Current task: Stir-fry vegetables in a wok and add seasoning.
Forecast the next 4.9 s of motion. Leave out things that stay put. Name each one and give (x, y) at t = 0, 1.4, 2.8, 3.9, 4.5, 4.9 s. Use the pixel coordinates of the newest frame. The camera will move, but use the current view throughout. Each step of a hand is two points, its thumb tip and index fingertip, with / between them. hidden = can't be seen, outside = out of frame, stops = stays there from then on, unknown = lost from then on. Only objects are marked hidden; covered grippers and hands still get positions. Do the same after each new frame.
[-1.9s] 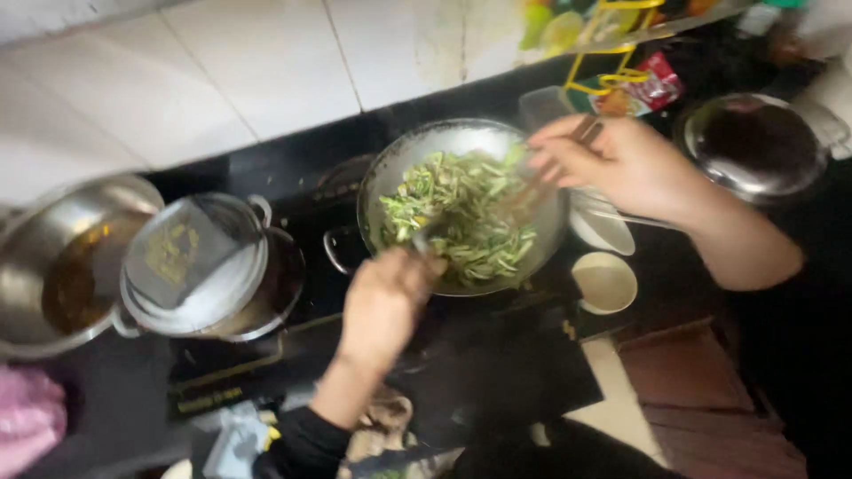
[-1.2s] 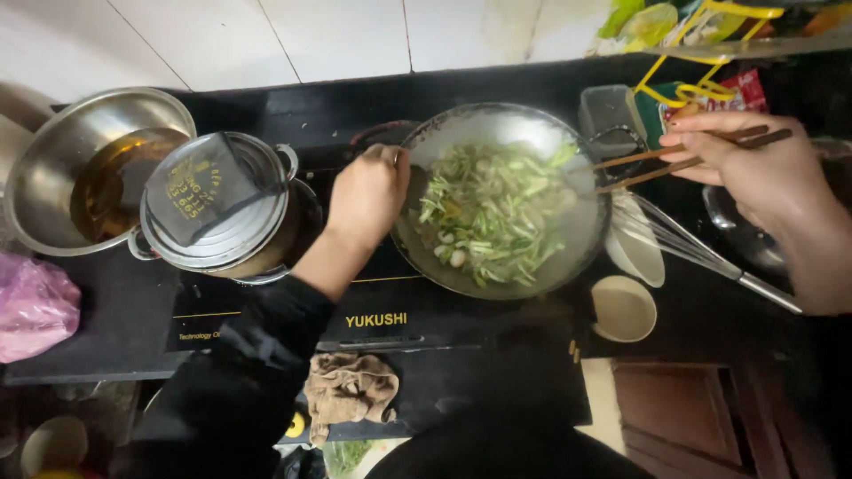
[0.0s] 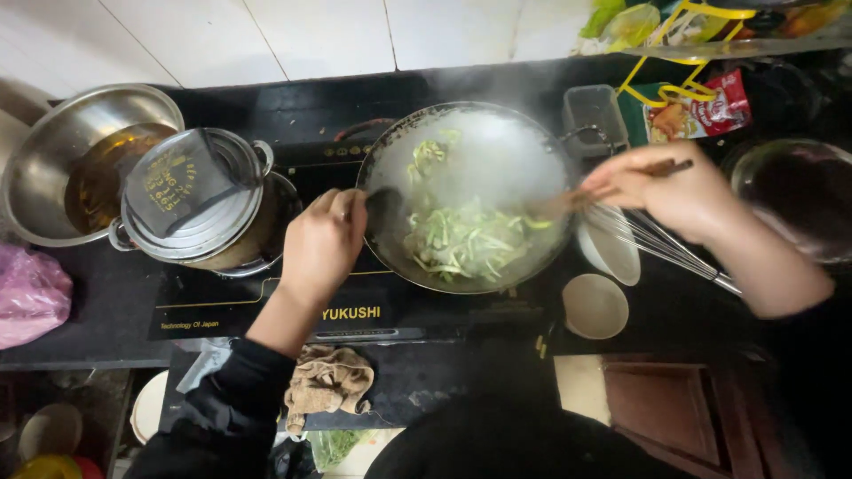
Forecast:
brown wooden chopsticks: (606, 190) (560, 205) (590, 187) (538, 211) (541, 236) (505, 258)
dark ladle: (373, 209) (405, 200) (405, 204) (420, 210) (471, 208) (486, 231)
sliced green vegetables: (466, 233) (452, 197) (456, 219) (450, 217) (469, 219) (466, 198)
left hand: (362, 198)/(356, 203) (373, 194)/(394, 200) (360, 183)/(366, 203) (371, 188)/(385, 205) (389, 223)/(395, 208) (428, 248)/(439, 233)
right hand: (611, 177)/(592, 176) (565, 197)/(561, 211) (602, 175)/(590, 174) (555, 198)/(550, 199) (549, 235)/(543, 253) (529, 304)/(486, 255)

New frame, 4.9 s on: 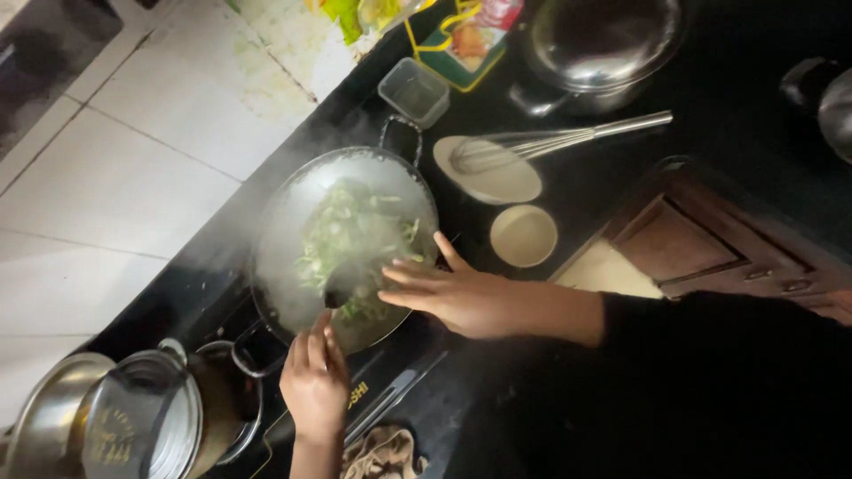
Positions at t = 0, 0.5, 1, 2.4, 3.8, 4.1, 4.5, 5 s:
dark ladle: (333, 301) (350, 319) stops
metal whisk: (566, 138) (566, 138) (562, 144) (523, 107) (533, 99) (556, 90) stops
left hand: (328, 332)/(327, 313) (387, 369)/(360, 341) (542, 331)/(523, 321) (584, 238)/(563, 236) (599, 254)/(586, 248) (598, 250)/(584, 243) (602, 250)/(587, 240) (580, 278)/(566, 266)
right hand: (446, 301)/(381, 295) (607, 205)/(591, 188) (613, 156)/(604, 125) (573, 171)/(585, 136) (598, 155)/(575, 134) (621, 148)/(597, 127) (605, 149)/(586, 115) (608, 143)/(611, 94)

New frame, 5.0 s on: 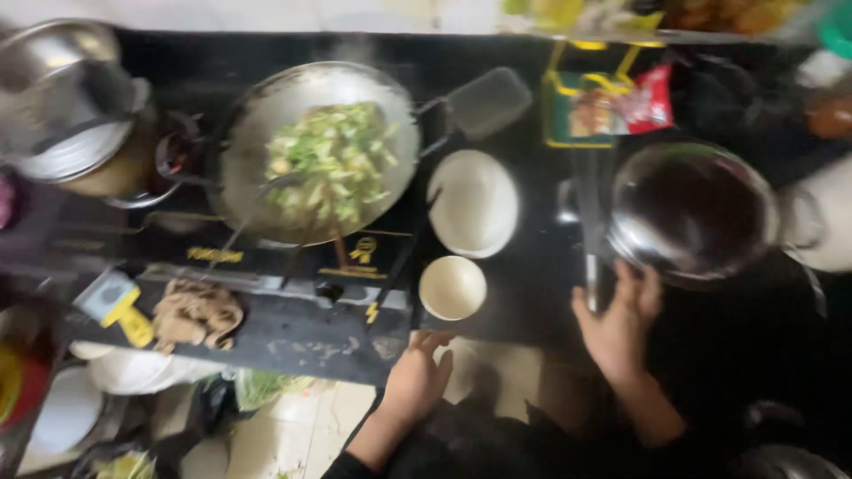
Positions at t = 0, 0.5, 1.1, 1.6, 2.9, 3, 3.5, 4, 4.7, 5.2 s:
brown wooden chopsticks: (326, 237) (326, 237) (326, 237) (326, 237) (326, 237) (311, 178) (285, 175) (420, 129) (356, 144) (333, 107)
dark ladle: (260, 202) (260, 202) (260, 202) (260, 202) (259, 207) (260, 209) (207, 124) (245, 126) (254, 143) (228, 110)
metal whisk: (592, 213) (560, 197) stops
white oval dish: (473, 202) (473, 202) (485, 169) (440, 341) (194, 257) stops
sliced green vegetables: (330, 162) (330, 162) (330, 162) (330, 162) (330, 162) (330, 162) (312, 168) (338, 169) (326, 172) (299, 148)
left hand: (448, 357)/(453, 339) (352, 394)/(357, 383) (329, 412)/(337, 397) (237, 394)/(272, 404) (225, 264)/(234, 232) (229, 245)/(235, 220) (156, 123)/(159, 130) (206, 125)/(211, 136) (184, 92)/(208, 118) (121, 51)/(165, 88)
right hand: (577, 294)/(619, 264) (505, 236)/(526, 222) (531, 185)/(540, 162) (494, 354)/(494, 330) (300, 234)/(284, 226) (282, 192)/(283, 187) (244, 168)/(239, 164) (376, 100)/(382, 93) (334, 129)/(319, 142) (285, 80)/(280, 104)

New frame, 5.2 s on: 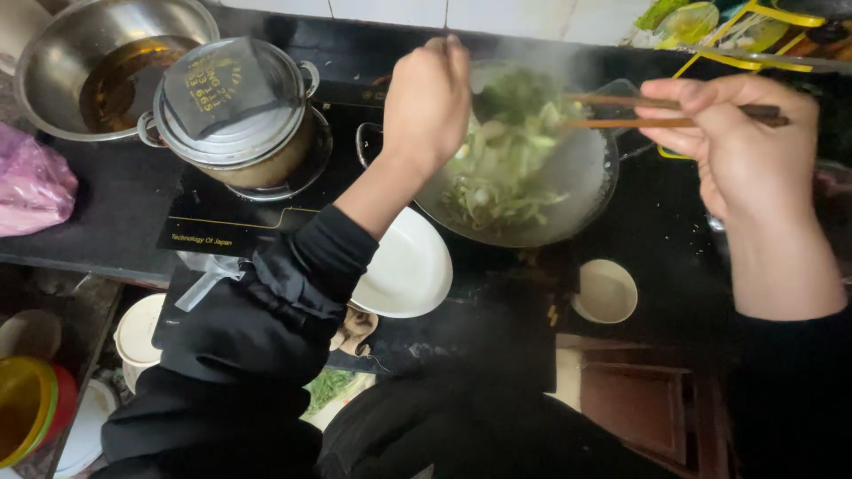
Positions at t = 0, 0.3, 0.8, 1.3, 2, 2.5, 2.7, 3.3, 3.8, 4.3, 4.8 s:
brown wooden chopsticks: (672, 113) (689, 101) (677, 111) (665, 109) (443, 226) (438, 256) (522, 215) (580, 143) (587, 139) (609, 195) (597, 187)
dark ladle: (475, 106) (479, 104) (478, 105) (439, 115) (342, 283) (356, 296) (320, 276) (437, 129) (469, 114) (448, 136) (461, 148)
sliced green vegetables: (506, 149) (510, 143) (506, 150) (496, 145) (385, 265) (392, 252) (391, 256) (391, 256) (391, 256) (391, 256) (498, 173)
left hand: (450, 37)/(457, 79) (449, 22)/(456, 69) (448, 38)/(458, 78) (399, 53)/(413, 95) (326, 276)/(337, 277) (338, 235)/(319, 268) (283, 228)/(278, 258) (422, 88)/(403, 97) (469, 116)/(459, 110) (436, 105)/(421, 129) (441, 138)/(440, 166)
right hand: (681, 83)/(684, 108) (702, 73)/(706, 100) (689, 86)/(694, 112) (680, 93)/(656, 99) (441, 229)/(428, 232) (437, 256)/(418, 254) (538, 209)/(518, 203) (585, 131)/(568, 130) (598, 130)/(576, 131) (638, 171)/(618, 164) (625, 174)/(613, 163)

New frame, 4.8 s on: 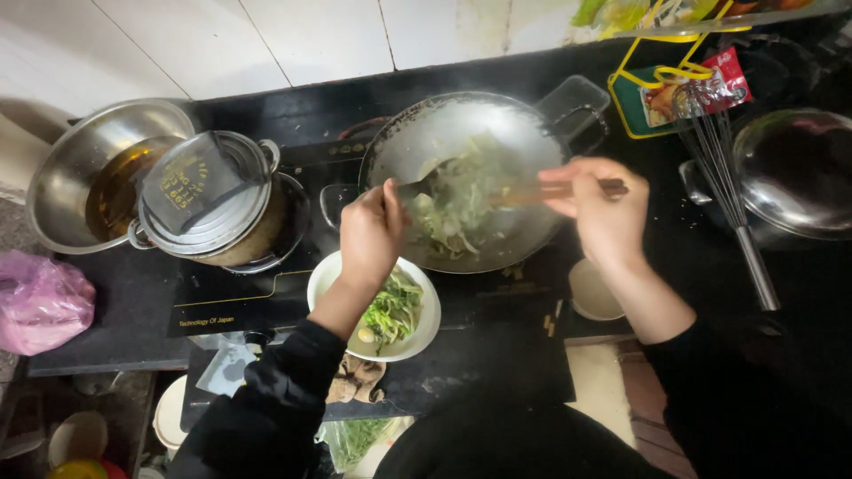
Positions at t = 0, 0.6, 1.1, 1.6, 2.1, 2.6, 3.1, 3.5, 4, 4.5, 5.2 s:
brown wooden chopsticks: (556, 193) (578, 147) (582, 151) (577, 169) (569, 174) (534, 201) (434, 309) (411, 297) (393, 317) (421, 296) (551, 185)
dark ladle: (417, 188) (378, 155) (389, 165) (408, 183) (398, 202) (296, 270) (293, 362) (309, 337) (304, 319) (322, 319) (389, 206)
sliced green vegetables: (462, 200) (448, 165) (455, 170) (458, 186) (455, 193) (360, 209) (349, 311) (350, 313) (356, 312) (380, 305) (380, 305)
left hand: (392, 185)/(400, 209) (350, 180)/(369, 192) (364, 187)/(375, 224) (381, 205)/(396, 236) (370, 222)/(389, 247) (252, 325)/(286, 293) (266, 423)/(285, 396) (312, 365)/(314, 357) (301, 345)/(302, 340) (308, 358)/(318, 378) (369, 240)/(366, 234)
right hand: (572, 179)/(557, 172) (605, 132)/(591, 138) (612, 143)/(601, 142) (604, 159)/(595, 158) (597, 163)/(585, 164) (568, 160)/(564, 193) (443, 304)/(439, 334) (421, 296)/(407, 313) (409, 319)/(396, 339) (442, 286)/(429, 297) (540, 181)/(525, 169)

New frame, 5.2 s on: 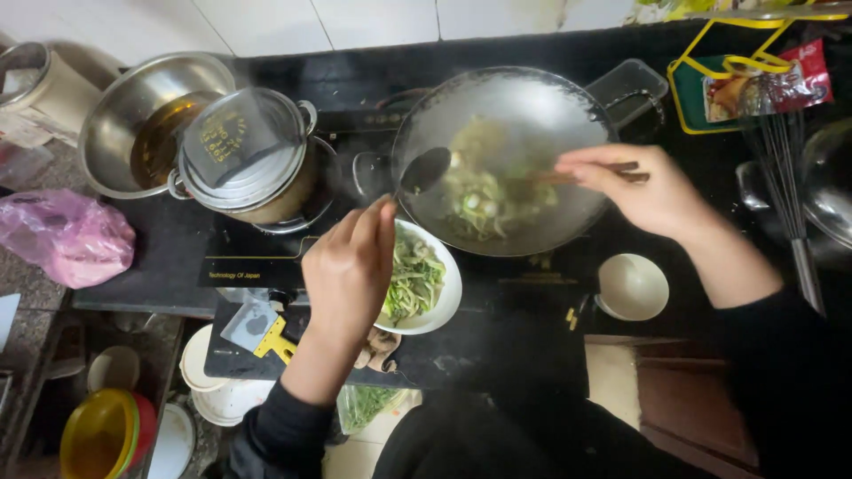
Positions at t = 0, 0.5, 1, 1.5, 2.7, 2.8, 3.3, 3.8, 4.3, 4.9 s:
brown wooden chopsticks: (586, 174) (594, 157) (623, 178) (629, 177) (616, 211) (594, 218) (552, 198) (606, 116) (582, 158) (584, 149)
dark ladle: (414, 180) (455, 116) (457, 176) (440, 165) (433, 176) (431, 182) (415, 190) (385, 118) (421, 152) (441, 125)
left hand: (390, 212)/(388, 205) (460, 135)/(453, 127) (436, 189)/(430, 183) (419, 170)/(413, 168) (412, 152)/(404, 171) (401, 153)/(395, 174) (386, 166)/(405, 191) (326, 83)/(368, 106) (386, 99)/(391, 151) (416, 57)/(409, 114)
right hand: (575, 169)/(560, 155) (590, 150)/(576, 138) (625, 167)/(611, 151) (631, 171)/(611, 154) (623, 184)/(603, 178) (601, 194)/(582, 182) (567, 180)/(541, 169) (629, 83)/(593, 73) (599, 129)/(569, 122) (618, 125)/(586, 112)

